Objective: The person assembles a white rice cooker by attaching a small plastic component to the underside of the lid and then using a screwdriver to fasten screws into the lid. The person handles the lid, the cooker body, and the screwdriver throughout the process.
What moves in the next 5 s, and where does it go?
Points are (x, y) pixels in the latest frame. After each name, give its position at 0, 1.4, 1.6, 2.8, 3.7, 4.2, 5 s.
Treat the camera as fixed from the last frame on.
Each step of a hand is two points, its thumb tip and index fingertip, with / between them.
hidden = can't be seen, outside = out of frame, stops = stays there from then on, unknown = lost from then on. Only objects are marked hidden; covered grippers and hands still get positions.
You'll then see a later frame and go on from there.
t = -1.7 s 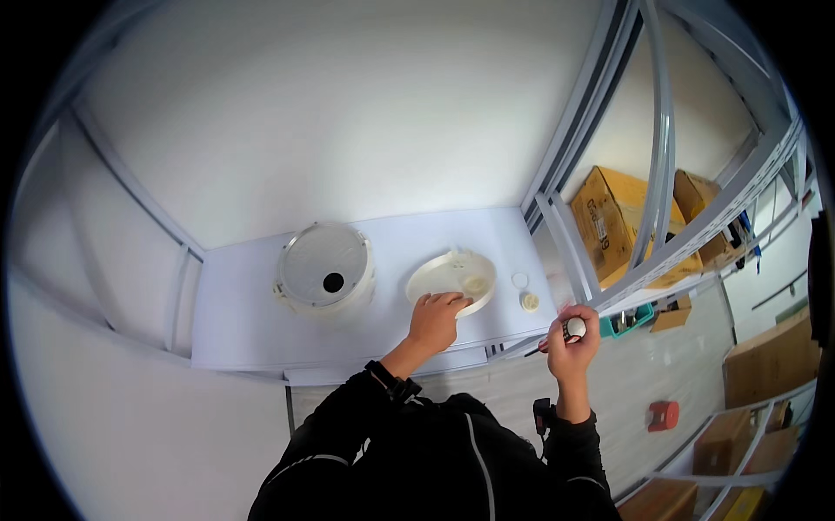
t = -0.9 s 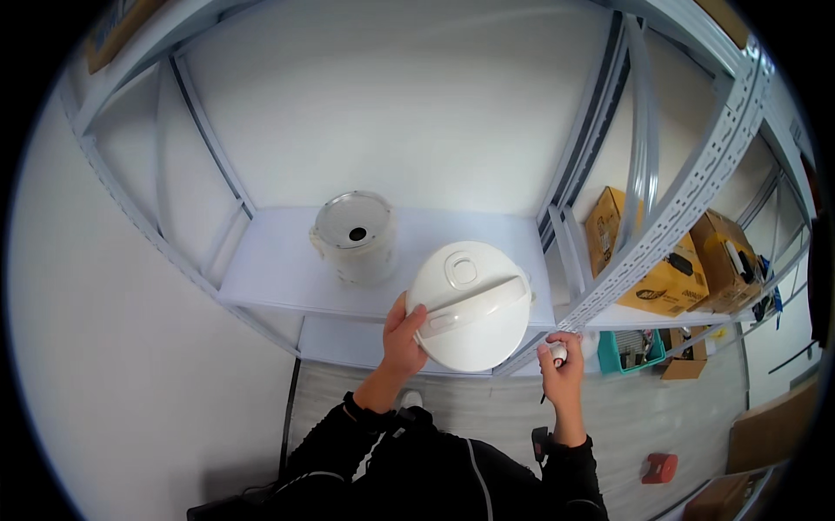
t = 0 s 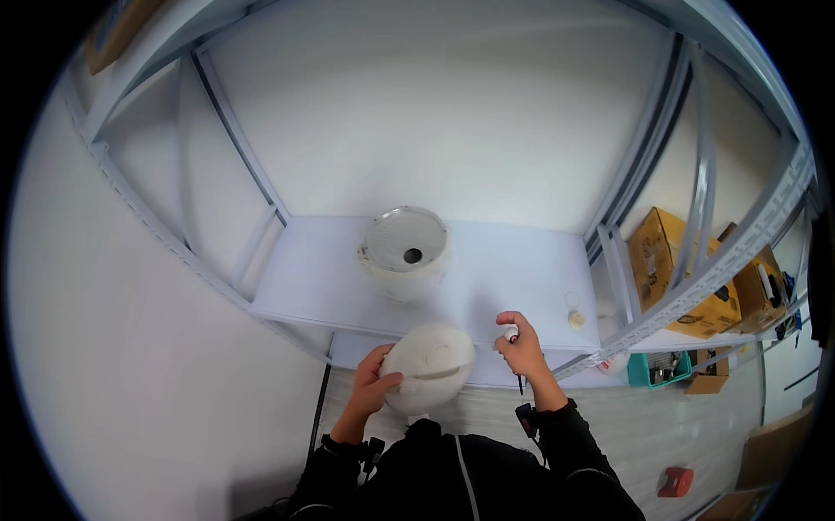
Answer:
white round cooker lid: (428, 367) (382, 331) (379, 333) (365, 253) (381, 257) stops
white rice cooker body: (404, 253) (404, 253) (399, 256) (370, 296) stops
red and white screwdriver: (511, 339) (458, 293) (456, 271) (424, 301) (438, 268) stops
left hand: (399, 377)/(395, 340) (358, 328)/(351, 274) (350, 325)/(348, 272) (323, 273)/(315, 256) (360, 288)/(336, 269) (362, 293)/(337, 269) (366, 296)/(340, 273)
right hand: (500, 341)/(499, 319) (450, 299)/(440, 280) (453, 275)/(438, 246) (403, 309)/(408, 267) (414, 268)/(428, 241) stops

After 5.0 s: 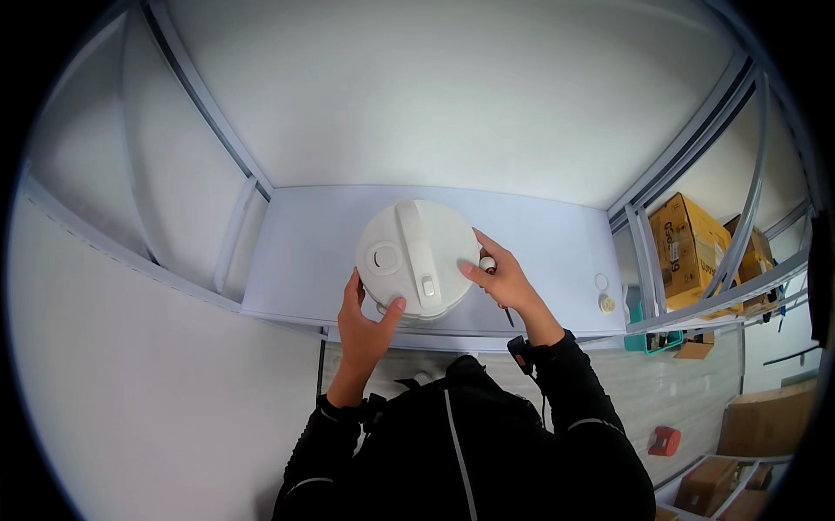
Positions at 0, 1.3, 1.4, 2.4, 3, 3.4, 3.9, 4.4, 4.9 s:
red and white screwdriver: (488, 266) (490, 271) (490, 272) (489, 270) (523, 287) (581, 318) (660, 351) (662, 349) (657, 342)
left hand: (399, 300)/(359, 268) (384, 292)/(359, 269) (383, 291)/(359, 269) (380, 285)/(358, 260) (389, 300)/(378, 277) (514, 310)/(519, 302) (594, 324)/(594, 312) (592, 297)/(591, 285) (595, 294)/(591, 291)
right hand: (461, 266)/(469, 232) (464, 268)/(470, 236) (464, 268)/(470, 236) (462, 265)/(475, 242) (507, 300)/(509, 251) (574, 329)/(572, 289) (652, 356)/(653, 332) (657, 355)/(654, 332) (653, 351)/(646, 327)

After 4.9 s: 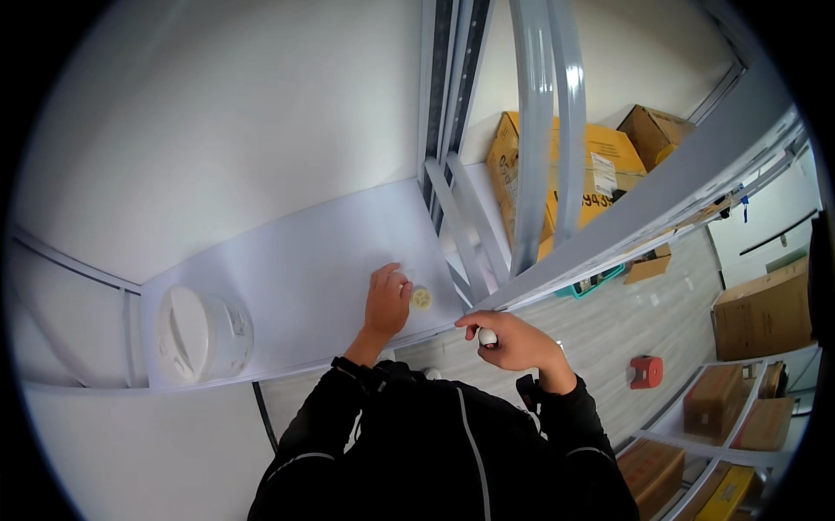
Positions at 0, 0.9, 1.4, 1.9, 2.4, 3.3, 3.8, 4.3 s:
white round cooker lid: (184, 335) (184, 335) (184, 335) (184, 335) (185, 331) (171, 325) (186, 346) (279, 362)
red and white screwdriver: (488, 337) (485, 335) (386, 340) (285, 331) (248, 334) (257, 326) (259, 354) (338, 384)
small cream plastic cap with ring: (421, 298) (411, 290) (358, 343) (251, 333) (217, 336) (224, 327) (220, 362) (303, 391)
left hand: (411, 287)/(406, 284) (406, 277)/(410, 271) (350, 319)/(358, 305) (213, 343)/(190, 329) (201, 350)/(179, 325) (153, 343)/(146, 324) (164, 344)/(184, 312) (252, 366)/(285, 335)
right hand: (487, 348)/(457, 324) (472, 351)/(451, 326) (363, 356)/(351, 324) (266, 342)/(258, 315) (232, 341)/(226, 318) (241, 331)/(231, 309) (243, 348)/(240, 342) (334, 385)/(323, 378)

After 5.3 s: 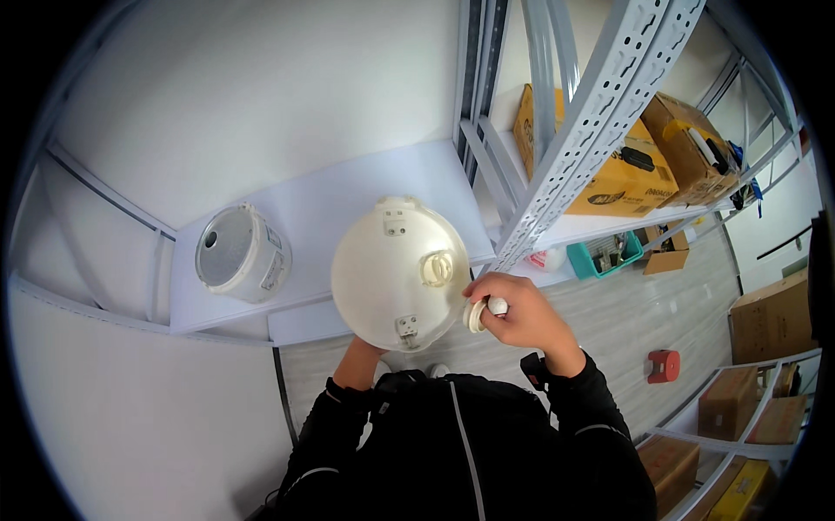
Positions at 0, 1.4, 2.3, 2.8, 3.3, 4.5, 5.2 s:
white round cooker lid: (399, 276) (380, 283) (381, 285) (386, 284) (387, 285) (383, 281) (389, 288)
red and white screwdriver: (497, 306) (456, 302) (445, 302) hidden hidden hidden hidden
small cream plastic cap with ring: (475, 315) (442, 310) (437, 311) (439, 309) (438, 315) (442, 324) (388, 300)
left hand: (380, 277)/(401, 251) (360, 284)/(379, 259) (359, 284)/(380, 260) (362, 285)/(382, 260) (365, 283)/(386, 263) (359, 285)/(384, 265) (372, 298)/(395, 283)
right hand: (485, 309)/(472, 298) (450, 307)/(427, 278) (447, 306)/(429, 274) (450, 305)/(430, 270) (447, 313)/(417, 278) (450, 319)/(419, 293) (401, 298)/(395, 289)

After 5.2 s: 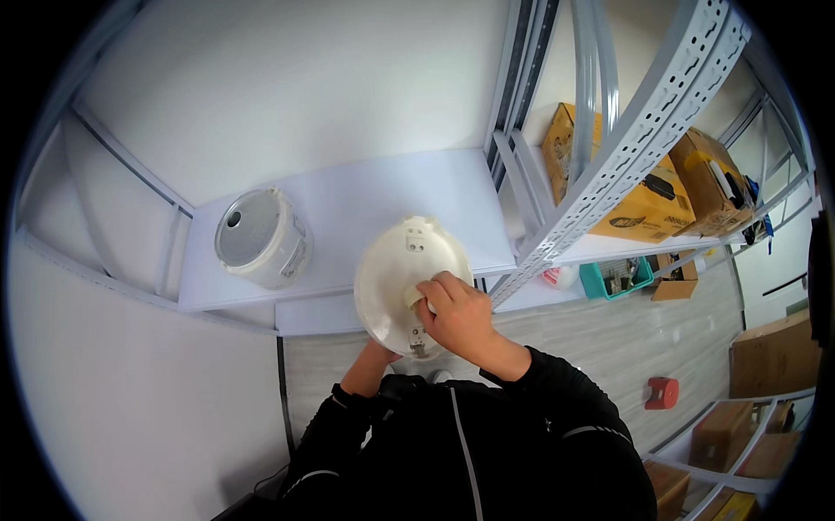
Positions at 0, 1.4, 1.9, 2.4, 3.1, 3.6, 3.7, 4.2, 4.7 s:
white round cooker lid: (412, 288) (405, 275) (400, 281) (401, 287) (404, 290) (398, 289) (395, 288) (404, 292) (417, 292)
red and white screwdriver: hidden (476, 309) (496, 302) (511, 305) (525, 308) (511, 305) (507, 304) (494, 309) (494, 307)
small cream plastic cap with ring: (416, 298) (445, 295) (464, 281) (477, 286) (492, 287) (478, 284) (474, 284) (463, 286) (462, 294)
left hand: (395, 296)/(418, 284) (398, 290)/(412, 264) (387, 286)/(401, 256) (373, 282)/(401, 254) (373, 283)/(401, 253) (363, 279)/(396, 250) (362, 279)/(395, 250) (368, 284)/(398, 257) (396, 291)/(418, 271)
right hand: (428, 298)/(425, 288) (440, 319)/(446, 294) (466, 300)/(471, 273) (477, 304)/(484, 271) (492, 305)/(501, 276) (477, 304)/(484, 274) (474, 305)/(481, 274) (471, 306)/(464, 282) (473, 310)/(464, 287)

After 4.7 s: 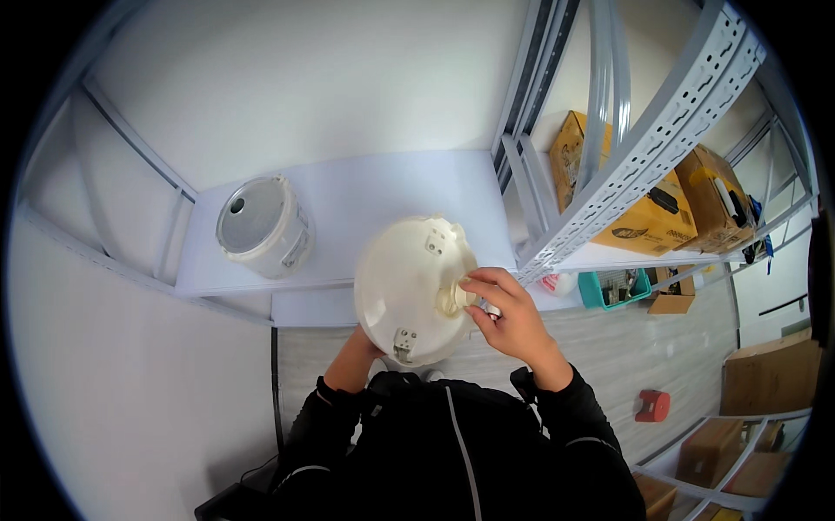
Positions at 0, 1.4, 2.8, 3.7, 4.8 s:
white round cooker lid: (415, 290) (419, 298) (398, 266) (256, 191) (263, 217)
red and white screwdriver: (492, 309) hidden (461, 316) (306, 232) (316, 224)
small cream plastic cap with ring: (461, 294) (446, 318) hidden hidden hidden
left hand: (394, 289)/(417, 269) (392, 293)/(419, 276) (379, 291)/(352, 242) (257, 240)/(227, 198) (253, 244)/(246, 217)
right hand: (471, 311)/(463, 287) (460, 335)/(448, 317) (435, 323)/(447, 268) (284, 212)/(307, 191) (287, 228)/(314, 199)

